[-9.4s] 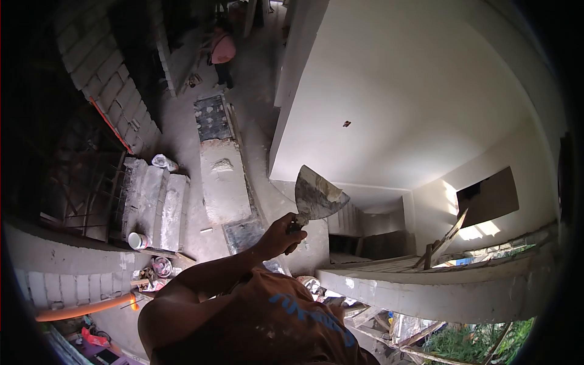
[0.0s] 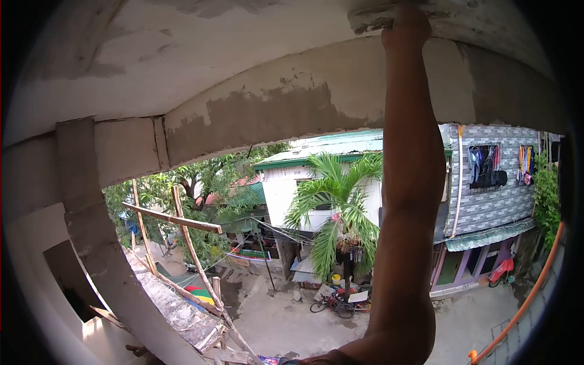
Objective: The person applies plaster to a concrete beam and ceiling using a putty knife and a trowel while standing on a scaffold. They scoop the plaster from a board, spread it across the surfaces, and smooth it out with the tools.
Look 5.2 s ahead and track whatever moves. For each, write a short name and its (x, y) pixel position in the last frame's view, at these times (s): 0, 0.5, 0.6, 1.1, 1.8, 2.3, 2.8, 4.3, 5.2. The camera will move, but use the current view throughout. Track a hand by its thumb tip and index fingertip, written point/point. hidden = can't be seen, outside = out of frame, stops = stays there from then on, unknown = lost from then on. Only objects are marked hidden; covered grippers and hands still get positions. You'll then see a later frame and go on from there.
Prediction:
rectangular plastering trowel: hidden hidden hidden (173, 60) hidden hidden hidden hidden outside

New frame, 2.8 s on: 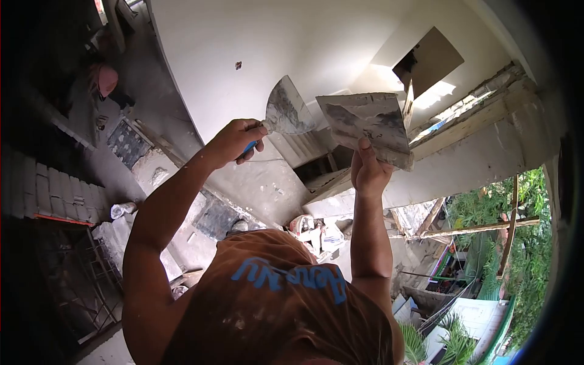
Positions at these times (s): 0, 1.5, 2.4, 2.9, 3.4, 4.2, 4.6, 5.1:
wide metal putty knife: (285, 111) (234, 173) (231, 171) (232, 161) (251, 176) (243, 164) (233, 161) (266, 162)
rectangular plastering trowel: (367, 127) hidden (329, 225) (325, 204) (291, 190) (295, 199) (291, 193) (292, 187)
left hand: (265, 130)/(264, 140) (232, 203)/(232, 206) (232, 203)/(233, 207) (230, 191)/(230, 194) (244, 201)/(243, 204) (236, 192)/(233, 197) (232, 190)/(230, 191) (245, 187)/(250, 170)
right hand: (369, 141)/(375, 126) (332, 243)/(337, 240) (331, 227)/(339, 222) (333, 197)/(320, 199) (294, 182)/(285, 186) (302, 184)/(295, 186) (301, 185)/(294, 181) (307, 186)/(302, 178)

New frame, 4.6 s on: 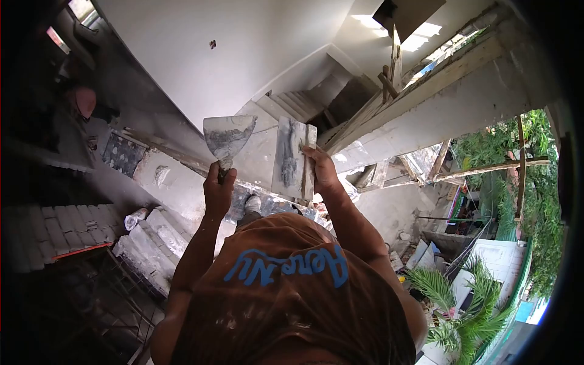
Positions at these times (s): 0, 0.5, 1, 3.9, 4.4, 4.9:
wide metal putty knife: (227, 141) (262, 132) (245, 167) hidden hidden (378, 132)
rectangular plastering trowel: (295, 159) (294, 153) (349, 173) hidden hidden hidden
left hand: (234, 170)/(231, 172) (246, 163)/(247, 145) (244, 190)/(238, 182) unknown
right hand: (304, 149)/(295, 146) (311, 148)/(303, 141) (359, 177)/(354, 167) unknown

